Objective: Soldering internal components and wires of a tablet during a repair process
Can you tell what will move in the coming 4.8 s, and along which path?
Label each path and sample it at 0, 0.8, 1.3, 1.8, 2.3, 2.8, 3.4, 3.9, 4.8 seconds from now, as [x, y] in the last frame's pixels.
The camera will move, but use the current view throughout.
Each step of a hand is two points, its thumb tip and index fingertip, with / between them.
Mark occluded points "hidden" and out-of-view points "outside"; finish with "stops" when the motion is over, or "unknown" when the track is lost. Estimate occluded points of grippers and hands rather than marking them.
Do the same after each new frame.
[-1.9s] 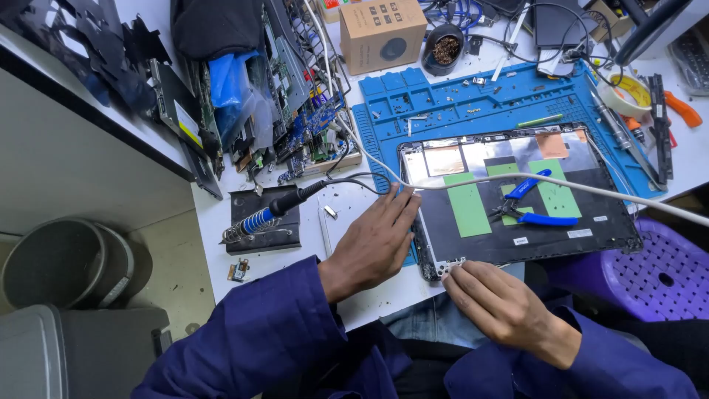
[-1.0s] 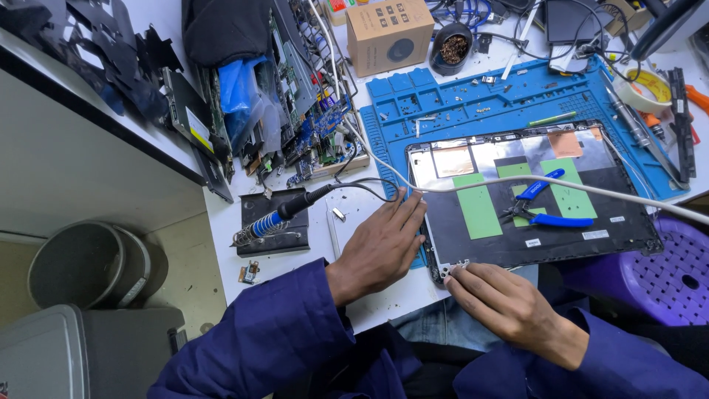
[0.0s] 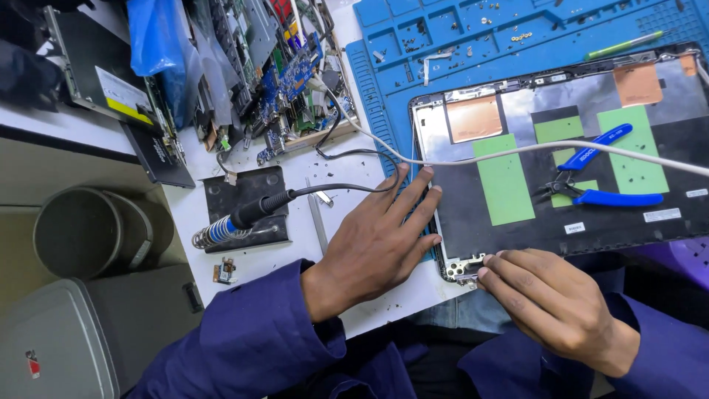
left hand: [440, 240]/[440, 191] [452, 267]/[437, 189] [448, 259]/[436, 189] [451, 268]/[436, 186] [441, 244]/[448, 237] [447, 242]/[450, 239] [443, 239]/[448, 235] [447, 243]/[451, 241] [459, 246]/[460, 241]
right hand: [498, 301]/[483, 273] [487, 289]/[478, 270] [489, 284]/[476, 270] [492, 282]/[484, 267] [473, 293]/[474, 277] [474, 300]/[466, 288] [470, 286]/[466, 279] [472, 289]/[470, 277] [473, 280]/[481, 262]

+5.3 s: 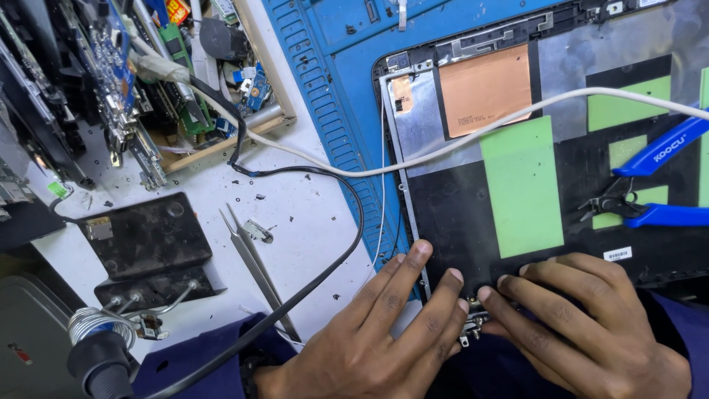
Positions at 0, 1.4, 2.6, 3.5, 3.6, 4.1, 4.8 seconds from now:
metal hinge with long bracket arm: [473, 314] [446, 330] [447, 333] [447, 332] [446, 331] stops
left hand: [467, 339]/[461, 302] [418, 295]/[424, 275] [405, 285]/[421, 243] [412, 308]/[426, 251] [413, 303]/[427, 248] [411, 307]/[426, 247] [419, 300]/[428, 246]
right hand: [486, 330]/[482, 300] [476, 348]/[467, 337] [578, 381]/[572, 329] [448, 58]/[449, 51] [450, 56]/[449, 52] [440, 65]/[434, 58] [456, 58]/[449, 62]

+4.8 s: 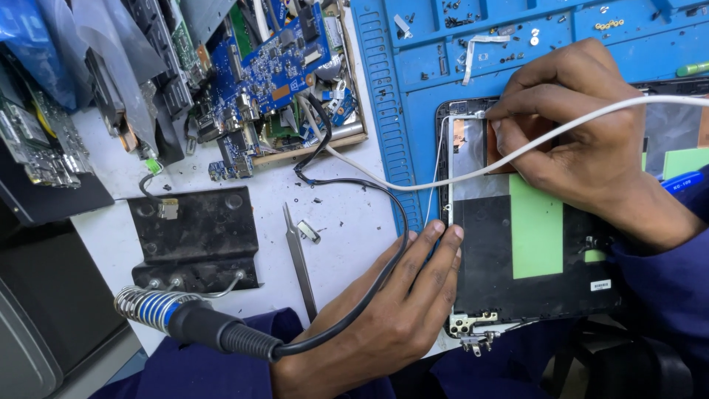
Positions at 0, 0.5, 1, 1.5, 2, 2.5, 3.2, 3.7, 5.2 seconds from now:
left hand: [447, 303]/[458, 258] [445, 296]/[457, 255] [443, 293]/[458, 253] [462, 303]/[461, 249] [458, 310]/[463, 253] [461, 323]/[463, 257] [466, 330]/[466, 256] [466, 320]/[465, 250] [447, 303]/[454, 250]
right hand: [500, 111]/[493, 113] [519, 111]/[500, 113] [490, 97]/[501, 94] [488, 96]/[498, 96] [488, 106]/[489, 104] [493, 120]/[487, 119] [517, 110]/[503, 116] [488, 137]/[483, 121] [472, 338]/[482, 335]

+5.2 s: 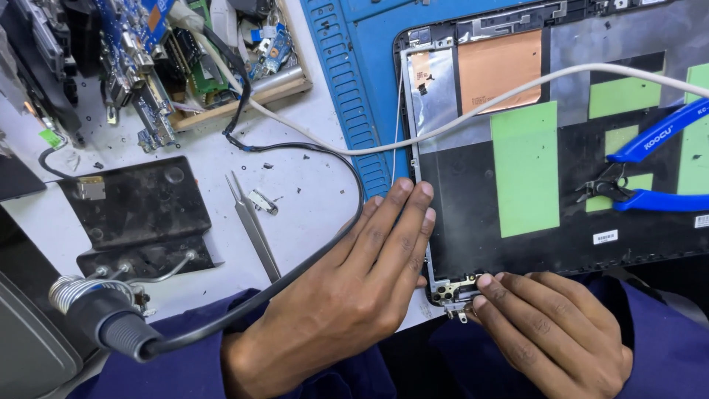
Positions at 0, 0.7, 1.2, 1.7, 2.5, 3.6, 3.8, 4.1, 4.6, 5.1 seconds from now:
metal hinge with long bracket arm: [455, 293] [470, 288] [446, 240] [449, 230] [445, 242] outside outside [577, 386] outside outside
left hand: [429, 270]/[434, 209] [427, 271]/[432, 210] [429, 269]/[432, 207] [421, 267]/[434, 214] [426, 278]/[436, 216] [457, 297]/[439, 284] [444, 312]/[454, 298] [432, 331]/[453, 300] [420, 304]/[453, 271] [430, 289]/[425, 286]
right hand: [462, 306]/[472, 303] [453, 325]/[474, 315] [453, 318]/[463, 300] [457, 326]/[463, 303] [479, 333]/[470, 312] [495, 321]/[484, 309] [505, 333]/[496, 315] [510, 335]/[501, 307] [498, 309]/[489, 285] [490, 322]/[485, 302]

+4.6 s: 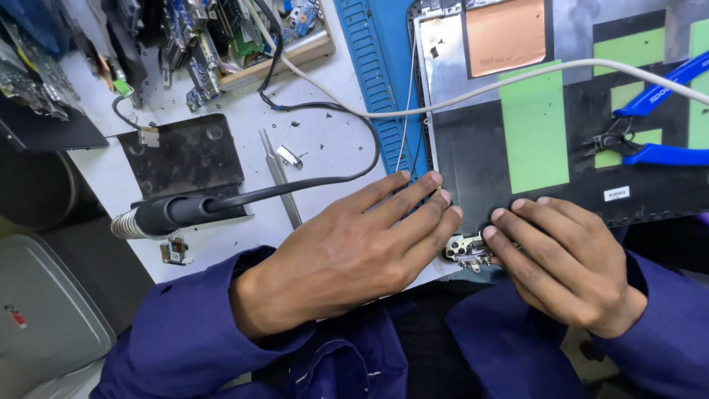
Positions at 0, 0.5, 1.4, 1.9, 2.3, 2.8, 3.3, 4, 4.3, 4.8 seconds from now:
metal hinge with long bracket arm: [468, 248] [466, 254] [463, 252] [462, 253] [518, 240] [682, 46] stops
blue and black soldering iron: [161, 215] [161, 215] [161, 215] [161, 215] [161, 215] [161, 215] [151, 204] [480, 278] [625, 290] [301, 231]
left hand: [424, 248]/[454, 215] [431, 226]/[427, 226] [432, 229]/[428, 224] [431, 229]/[428, 225] [447, 226]/[483, 223] [444, 263]/[467, 249] [463, 352]/[476, 349] [460, 348]/[476, 340] [469, 362]/[467, 359] [456, 337]/[475, 339]
right hand: [497, 253]/[489, 232] [488, 262]/[484, 244] [482, 257]/[478, 242] [483, 263]/[482, 243] [539, 261]/[538, 247] outside [170, 271]/[159, 166] [466, 355]/[509, 283] [625, 319]/[699, 295] [281, 322]/[266, 221]

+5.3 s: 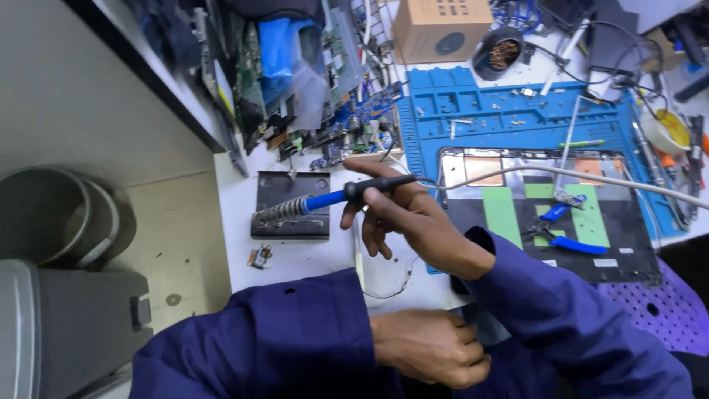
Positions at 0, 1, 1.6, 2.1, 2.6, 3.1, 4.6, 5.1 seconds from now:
black screen back cover with green and copper patches: [545, 216] [545, 216] [538, 209] [535, 208] [532, 207] stops
blue-handled flush cutters: [556, 228] [557, 229] [571, 275] [574, 267] [508, 276] [504, 274] [500, 276] [489, 277]
left hand: [465, 360]/[479, 356] [481, 337]/[480, 332] [468, 316]/[463, 311] [438, 249]/[445, 259] [433, 243]/[426, 275] [428, 244]/[428, 272] [444, 260]/[433, 275] [436, 257]/[427, 274]
right hand: [370, 195]/[345, 160] [556, 248]/[545, 208] [595, 248]/[600, 278] [590, 297]/[575, 262] [517, 289]/[496, 248] [506, 292]/[494, 247] [509, 299]/[486, 253] [494, 294]/[474, 244]

